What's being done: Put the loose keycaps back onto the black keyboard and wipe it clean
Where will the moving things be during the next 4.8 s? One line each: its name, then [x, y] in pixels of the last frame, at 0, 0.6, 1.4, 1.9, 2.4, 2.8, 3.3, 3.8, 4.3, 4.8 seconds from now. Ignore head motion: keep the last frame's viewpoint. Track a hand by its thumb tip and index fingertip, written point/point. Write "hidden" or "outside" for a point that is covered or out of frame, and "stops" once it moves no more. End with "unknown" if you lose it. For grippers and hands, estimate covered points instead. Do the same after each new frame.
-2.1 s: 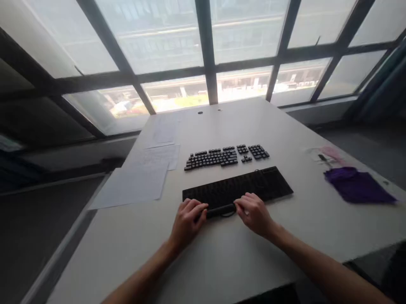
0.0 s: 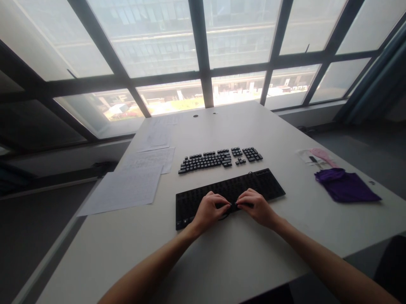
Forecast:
black keycap: hidden hidden hidden hidden hidden hidden hidden [230, 176] [242, 201] [244, 203]
black keycap: hidden hidden hidden hidden hidden hidden hidden [234, 169] [249, 198] [248, 201]
left hand: [231, 206]/[232, 206] [232, 208]/[234, 210] [232, 208]/[232, 213] [232, 208]/[232, 212] [232, 209]/[232, 212] [221, 176]/[223, 174] [226, 167]/[227, 167] [230, 175]/[230, 175] [242, 201]/[244, 202] [244, 204]/[246, 204]
right hand: [238, 204]/[236, 207] [237, 205]/[235, 208] [237, 205]/[238, 212] [237, 205]/[240, 212] [238, 207]/[238, 211] [240, 174]/[236, 173] [231, 165]/[230, 167] [235, 168]/[234, 171] [250, 199]/[250, 200] [249, 200]/[248, 202]

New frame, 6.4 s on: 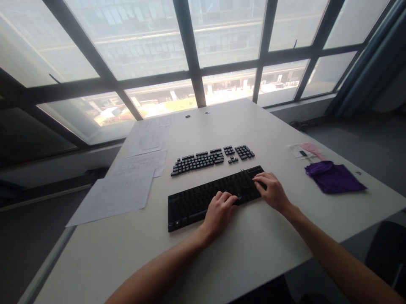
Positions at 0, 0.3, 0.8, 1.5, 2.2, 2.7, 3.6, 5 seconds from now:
black keycap: hidden [230, 162] [229, 161] [230, 175] [242, 203] [242, 203] hidden hidden
black keycap: hidden [237, 160] [235, 160] [235, 163] [246, 200] [245, 201] hidden hidden
black keycap: hidden hidden hidden hidden [237, 160] [237, 160] [237, 160] [236, 178]
black keycap: hidden hidden hidden hidden [233, 157] [233, 157] [233, 157] [246, 171]
left hand: [235, 206]/[238, 200] [229, 211]/[231, 205] [229, 162]/[230, 161] [231, 174]/[232, 173] [241, 203]/[242, 203] [241, 203]/[244, 205] [242, 204]/[242, 208] [236, 180]/[237, 179]
right hand: [256, 182]/[252, 182] [261, 178]/[257, 179] [235, 160]/[233, 161] [235, 163]/[234, 165] [245, 200]/[245, 202] [245, 200]/[246, 205] [246, 200]/[247, 205] [246, 172]/[246, 173]

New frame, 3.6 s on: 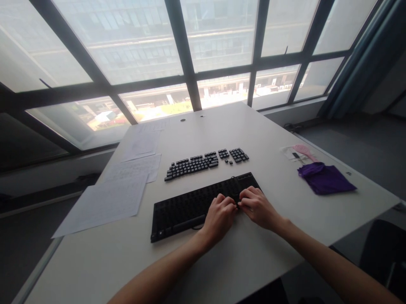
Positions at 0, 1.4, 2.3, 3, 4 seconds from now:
black keycap: [231, 164] [231, 182] [238, 199] hidden hidden
black keycap: [226, 161] [240, 174] [243, 198] [243, 201] hidden
left hand: [236, 208]/[237, 212] [231, 183]/[231, 182] [238, 199]/[240, 201] [239, 203]/[242, 202] [236, 164]/[236, 162]
right hand: [240, 204]/[241, 209] [240, 175]/[240, 176] [245, 201]/[244, 205] [244, 203]/[245, 207] [248, 159]/[244, 158]

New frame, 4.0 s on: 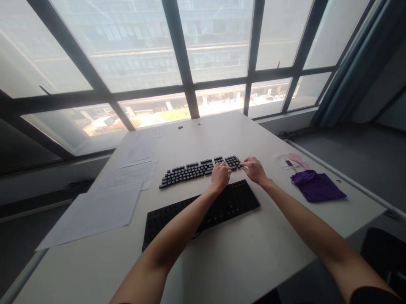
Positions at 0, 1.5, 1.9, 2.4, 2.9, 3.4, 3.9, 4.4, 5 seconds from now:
wide black keycap: [231, 170] [246, 204] [247, 208] hidden hidden hidden hidden hidden hidden
black keycap: [240, 165] [253, 201] [251, 203] [250, 204] hidden hidden hidden hidden hidden
long black keycap: hidden [242, 164] [242, 164] [242, 164] [242, 164] [241, 163] [255, 189] [254, 198] [254, 198]
left hand: [231, 171]/[232, 169] [246, 208]/[248, 208] [247, 206]/[245, 212] [246, 209]/[245, 212] [245, 208]/[248, 205] [221, 210]/[225, 210] [163, 214]/[167, 210] [150, 214]/[154, 209] [151, 214]/[158, 213]
right hand: [243, 167]/[239, 165] [254, 202]/[253, 202] [253, 203]/[251, 209] [254, 205]/[252, 208] [255, 186]/[251, 184] [242, 165]/[241, 165] [259, 192]/[257, 188] [258, 200]/[255, 196] [266, 206]/[254, 198]

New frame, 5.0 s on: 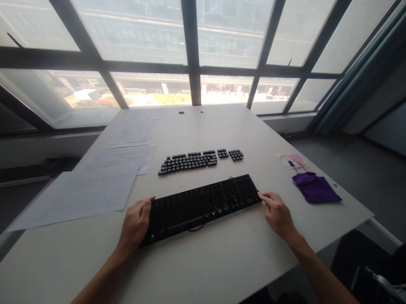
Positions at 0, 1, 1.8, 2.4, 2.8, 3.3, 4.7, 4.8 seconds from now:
wide black keycap: [162, 173] [162, 173] [161, 177] [158, 214] [167, 225] [164, 229] stops
black keycap: hidden hidden [169, 173] [166, 193] [175, 215] [176, 219] [171, 227] [171, 227]
left hand: [150, 201]/[156, 200] [158, 180]/[161, 176] [162, 180]/[166, 176] [154, 219]/[157, 216] [162, 229]/[166, 228] [160, 232]/[165, 233] stops
right hand: [268, 202]/[256, 194] [222, 178]/[216, 174] [171, 176]/[170, 176] [167, 191]/[166, 193] [177, 215]/[176, 217] [179, 219]/[176, 220] [172, 230]/[171, 234] [173, 231]/[171, 233]

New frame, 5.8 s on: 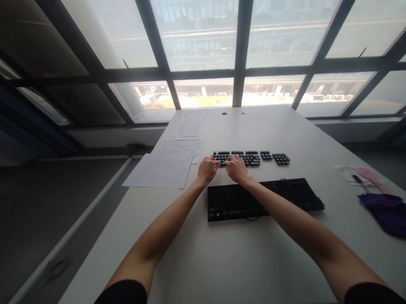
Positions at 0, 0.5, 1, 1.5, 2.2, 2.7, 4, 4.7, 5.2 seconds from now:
black keycap: [220, 164] [221, 167] [227, 203] [228, 208] [228, 209] [228, 209] [224, 208] hidden hidden
black keycap: [225, 164] [224, 164] [233, 200] [232, 207] [231, 208] [231, 208] [228, 208] hidden hidden
black keycap: hidden hidden hidden hidden hidden hidden [226, 163] [233, 189] [238, 205]
black keycap: hidden hidden hidden hidden hidden hidden [231, 162] [240, 186] [242, 204]
left hand: [219, 165]/[221, 163] [222, 168]/[223, 168] [227, 202]/[228, 202] [228, 209]/[230, 209] [230, 211]/[232, 213] [229, 210]/[231, 213] [227, 165]/[229, 166] [232, 190]/[233, 190] [238, 207]/[240, 208]
right hand: [226, 165]/[226, 166] [223, 166]/[223, 171] [235, 199]/[234, 201] [233, 207]/[232, 209] [233, 210]/[232, 214] [233, 210]/[233, 214] [232, 164]/[231, 166] [242, 186]/[240, 187] [243, 206]/[242, 208]

